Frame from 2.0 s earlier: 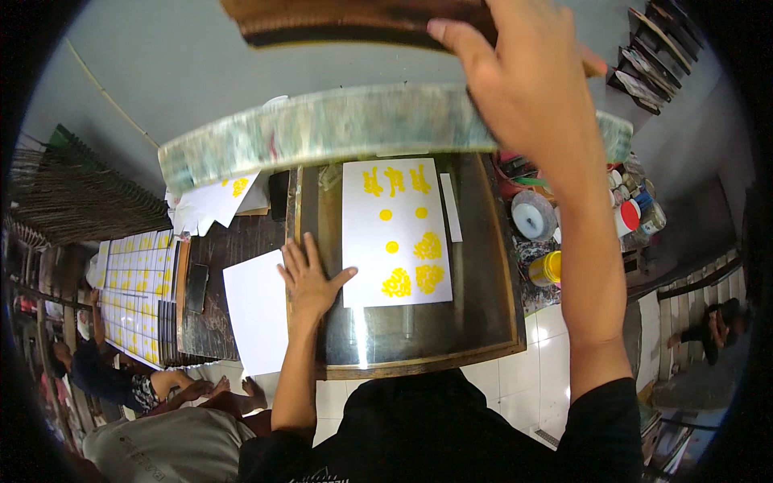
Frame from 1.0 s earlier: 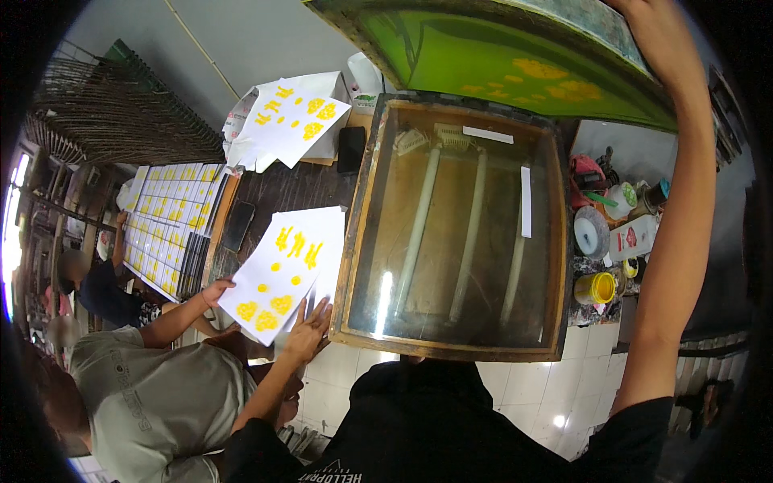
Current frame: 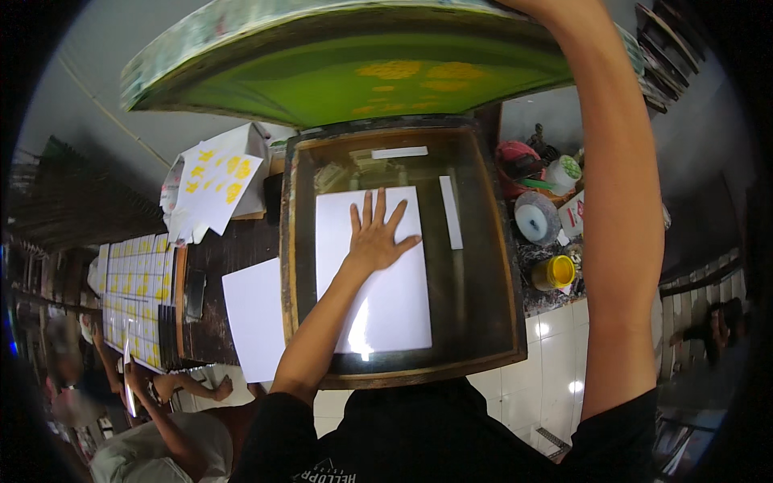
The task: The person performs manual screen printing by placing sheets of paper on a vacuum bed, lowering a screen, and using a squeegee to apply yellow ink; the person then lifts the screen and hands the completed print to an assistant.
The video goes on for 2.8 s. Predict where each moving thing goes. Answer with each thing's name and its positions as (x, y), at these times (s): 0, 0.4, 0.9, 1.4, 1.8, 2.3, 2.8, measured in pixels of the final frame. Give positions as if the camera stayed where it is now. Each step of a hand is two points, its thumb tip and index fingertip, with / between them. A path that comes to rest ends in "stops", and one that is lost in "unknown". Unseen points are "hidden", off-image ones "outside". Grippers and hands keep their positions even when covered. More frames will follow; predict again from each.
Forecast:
green mesh printing screen with metal frame: (380, 66) (377, 67) (396, 156) (396, 233) stops
wooden squeegee: hidden hidden (399, 54) (403, 307) (401, 255) (390, 140) (394, 134)
white paper sheet: (373, 270) (402, 234) (145, 368) stops
left hand: (419, 238)/(402, 201) (442, 199)/(422, 166) (381, 217)/(379, 186) (370, 359)/(385, 351) (368, 366)/(391, 365) stops
right hand: outside outside (461, 75)/(463, 50) (411, 324)/(412, 296) (408, 262)/(407, 247) (393, 150)/(392, 129) (397, 140)/(399, 124)

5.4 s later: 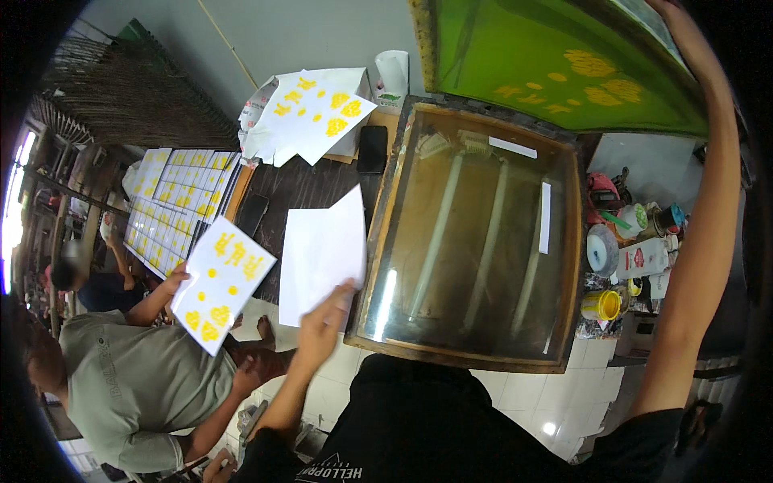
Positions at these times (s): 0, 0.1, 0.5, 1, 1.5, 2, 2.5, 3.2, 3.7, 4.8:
green mesh printing screen with metal frame: hidden hidden (544, 63) (540, 57) (555, 77) (494, 217) (487, 217) (486, 219) (487, 218) (529, 71)
wooden squeegee: hidden hidden hidden hidden outside (493, 277) (495, 249) (506, 119) (505, 153) hidden
white paper sheet: (330, 255) (376, 251) (408, 267) (482, 228) (511, 223) hidden hidden hidden hidden (471, 232)
left hand: (344, 306)/(353, 293) (399, 326)/(409, 310) (445, 257)/(441, 224) (535, 209)/(525, 174) (555, 183)/(543, 148) (442, 331)/(453, 331) (430, 341)/(447, 342) (432, 349)/(449, 350) (435, 342)/(450, 343) (414, 258)/(376, 216)

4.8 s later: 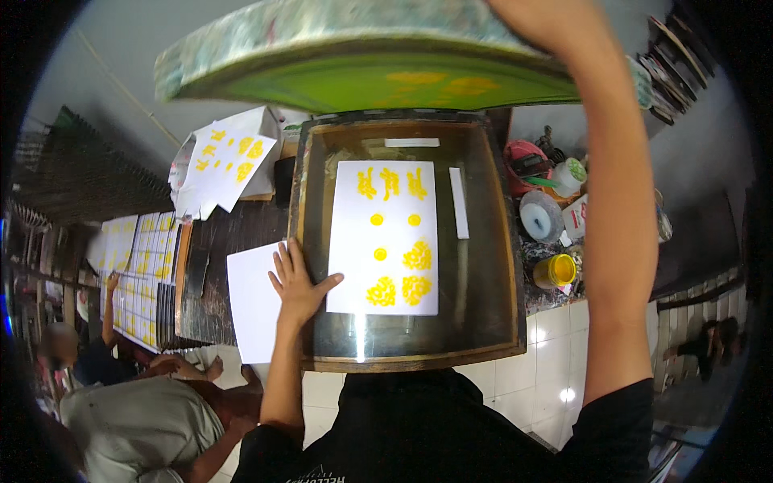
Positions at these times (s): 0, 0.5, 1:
white paper sheet: (384, 238) (236, 321) (208, 341)
left hand: (335, 278)/(292, 247) (199, 341)/(190, 334) (278, 359)/(275, 346)

